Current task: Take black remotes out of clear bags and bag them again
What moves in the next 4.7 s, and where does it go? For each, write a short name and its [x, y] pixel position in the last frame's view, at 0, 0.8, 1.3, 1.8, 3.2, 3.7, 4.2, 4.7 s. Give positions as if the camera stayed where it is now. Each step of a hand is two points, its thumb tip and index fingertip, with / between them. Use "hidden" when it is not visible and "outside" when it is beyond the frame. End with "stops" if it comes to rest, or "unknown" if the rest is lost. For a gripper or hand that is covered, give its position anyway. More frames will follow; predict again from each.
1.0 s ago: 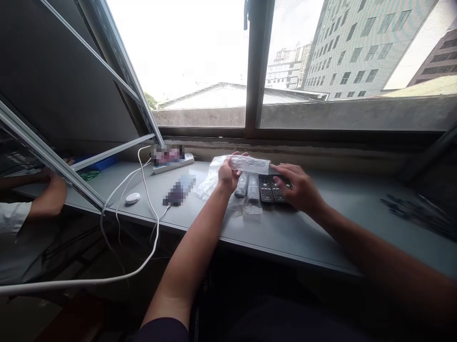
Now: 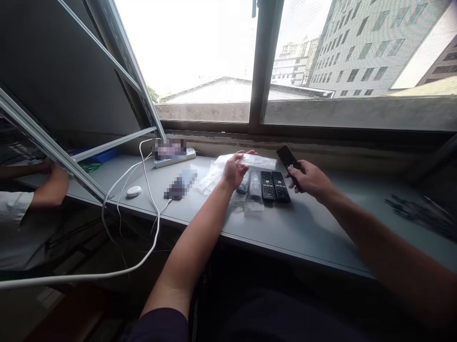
clear plastic bag: [249, 161] [247, 158] [243, 159] stops
black remote control: [291, 165] [292, 167] [293, 165] [289, 171] [294, 167] [287, 170] [284, 172] [294, 162]
right hand: [285, 168]/[288, 170] [290, 161]/[285, 162] [295, 157]/[281, 161] [288, 166]/[276, 167] [293, 163]/[283, 160] [291, 165]/[282, 163] [284, 171]/[283, 165] [280, 172]/[289, 163]

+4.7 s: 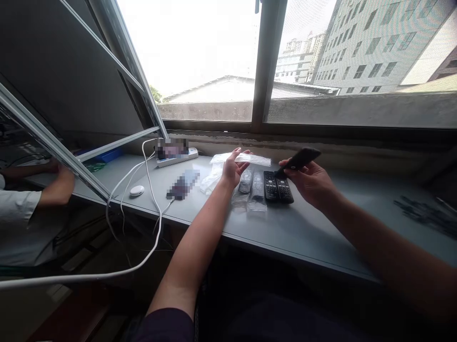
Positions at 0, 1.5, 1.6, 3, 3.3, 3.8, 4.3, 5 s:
black remote control: [298, 161] [284, 166] [288, 164] [277, 167] [277, 166] [270, 163] [261, 162] [264, 161]
left hand: [240, 150]/[240, 146] [230, 150]/[228, 147] [230, 150]/[228, 147] [242, 146]/[242, 144] [259, 153]/[260, 152] [251, 151]/[251, 151] [258, 153]/[261, 154] [246, 146]/[245, 148]
right hand: [284, 172]/[293, 162] [284, 173]/[288, 162] [287, 169]/[292, 159] [287, 166]/[293, 165] [285, 163]/[290, 165] [287, 169]/[293, 166] [278, 174]/[283, 169] [280, 172]/[286, 168]

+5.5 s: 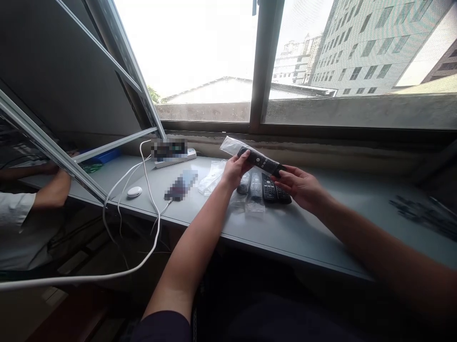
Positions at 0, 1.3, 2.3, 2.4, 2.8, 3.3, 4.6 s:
clear plastic bag: [249, 154] [249, 156] [254, 157] [253, 155] [252, 159] [260, 158] [259, 166]
black remote control: [261, 161] [244, 153] [250, 153] [248, 153] [248, 156] [257, 156] [256, 165]
left hand: [250, 151]/[247, 152] [263, 159]/[261, 160] [268, 163]/[268, 164] [266, 160]/[266, 162] [247, 150]/[247, 156] [256, 153]/[254, 155] [252, 154]/[247, 157]
right hand: [279, 173]/[282, 168] [273, 185]/[265, 171] [274, 175]/[266, 170] [274, 174]/[266, 170] [274, 172]/[268, 172] [277, 171]/[279, 163] [274, 179]/[270, 176]

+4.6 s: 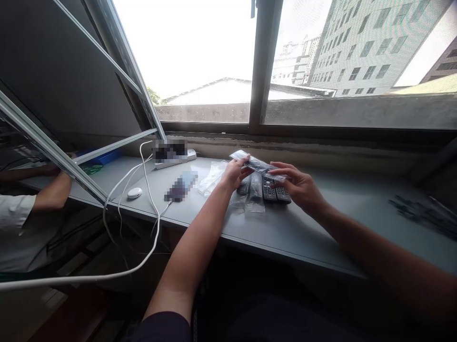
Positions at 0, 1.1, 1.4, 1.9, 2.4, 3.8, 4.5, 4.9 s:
clear plastic bag: [258, 166] hidden hidden [267, 169] [270, 173] [296, 194] stops
black remote control: [256, 165] [266, 162] [270, 160] [262, 166] [265, 171] [294, 190] stops
left hand: [252, 155]/[247, 157] [264, 161]/[265, 154] [261, 157]/[263, 157] [260, 157]/[260, 160] [265, 162]/[263, 165] [249, 156]/[253, 162] [244, 159]/[244, 159] [240, 167]/[235, 164]
right hand: [274, 179]/[270, 176] [280, 171]/[271, 178] [281, 163]/[277, 170] [277, 170]/[276, 175] [272, 175]/[266, 173] [288, 184]/[291, 174] [287, 183]/[293, 182] [287, 179]/[292, 178]

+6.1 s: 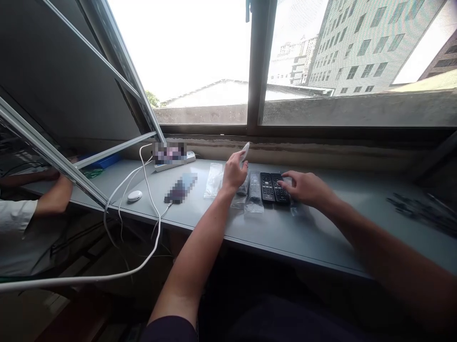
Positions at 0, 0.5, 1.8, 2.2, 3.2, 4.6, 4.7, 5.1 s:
clear plastic bag: [240, 158] [253, 170] [261, 160] [255, 168] [248, 162] [255, 169] [258, 169] [253, 164]
left hand: [247, 162]/[249, 151] [262, 168]/[264, 153] [223, 147]/[230, 146] [241, 146]/[246, 150] [255, 158]/[255, 162] [255, 159]/[262, 158] [253, 155]/[261, 157] [241, 154]/[251, 153]
right hand: [279, 181]/[282, 178] [271, 185]/[272, 165] [283, 172]/[279, 170] [279, 180]/[264, 174] [269, 187]/[258, 175] [263, 195]/[254, 177] [264, 194]/[255, 179] [266, 191]/[259, 173]

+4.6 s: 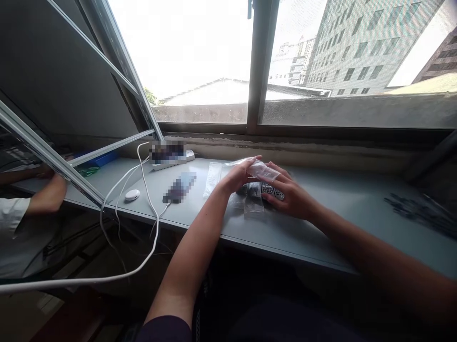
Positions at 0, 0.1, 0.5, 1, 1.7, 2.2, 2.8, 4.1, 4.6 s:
clear plastic bag: [256, 168] [258, 169] [254, 164] [253, 169] [241, 160] stops
black remote control: [278, 192] [278, 192] [278, 192] [278, 192] [278, 192] [279, 185] [279, 185] [290, 165] [292, 167]
left hand: [255, 158]/[262, 157] [254, 155]/[261, 156] [242, 154]/[251, 153] [225, 154]/[235, 150] [238, 155]/[240, 153] stops
right hand: [264, 195]/[254, 176] [265, 194]/[255, 178] [266, 190]/[260, 172] [266, 192]/[257, 180] [274, 181]/[268, 165] [272, 187]/[270, 182] [273, 186]/[272, 182] [297, 157]/[284, 164] [295, 163]/[289, 163]

